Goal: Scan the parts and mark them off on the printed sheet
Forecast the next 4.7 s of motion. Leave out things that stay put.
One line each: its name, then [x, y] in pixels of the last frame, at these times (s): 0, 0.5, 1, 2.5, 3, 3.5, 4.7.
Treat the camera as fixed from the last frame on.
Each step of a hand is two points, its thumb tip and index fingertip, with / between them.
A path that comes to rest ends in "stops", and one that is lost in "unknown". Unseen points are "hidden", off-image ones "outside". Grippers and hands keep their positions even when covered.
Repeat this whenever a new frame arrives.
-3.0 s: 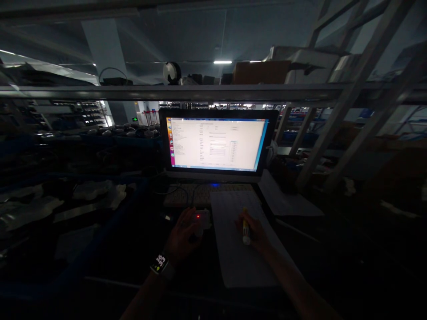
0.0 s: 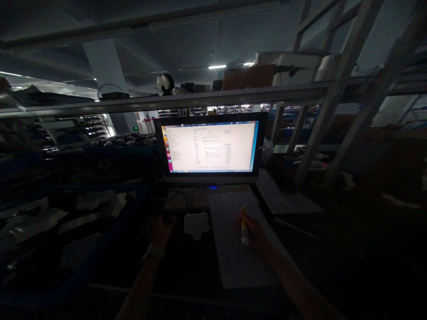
yellow and white marker pen: [244, 228] [244, 229] [244, 227] [337, 241] [346, 243] [346, 242] hidden
blue cable: [169, 196] [178, 182] [182, 181] [187, 184] stops
left hand: [175, 217]/[166, 219] [185, 221]/[182, 214] [185, 219]/[183, 212] [186, 222]/[186, 214] stops
right hand: [235, 224]/[239, 226] [235, 222]/[239, 225] [236, 224]/[239, 227] [326, 240]/[319, 225] [328, 238]/[327, 223] [328, 237]/[327, 224] unknown

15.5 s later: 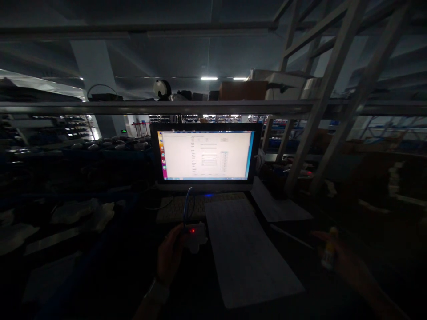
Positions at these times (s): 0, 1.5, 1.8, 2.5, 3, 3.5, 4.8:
yellow and white marker pen: [330, 249] hidden [330, 250] [300, 229] [300, 230] [299, 230] [300, 236]
blue cable: [189, 193] [188, 193] [189, 193] [142, 198] [147, 196] stops
left hand: [183, 234]/[184, 227] [183, 235]/[184, 227] [183, 235]/[184, 227] [167, 228]/[162, 224] [170, 228]/[164, 224] stops

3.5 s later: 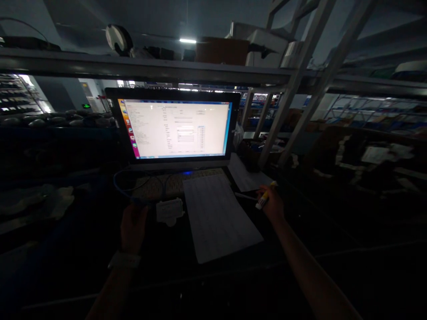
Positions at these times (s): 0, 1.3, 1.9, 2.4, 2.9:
yellow and white marker pen: [265, 196] [265, 201] [265, 201] [271, 200] [251, 194]

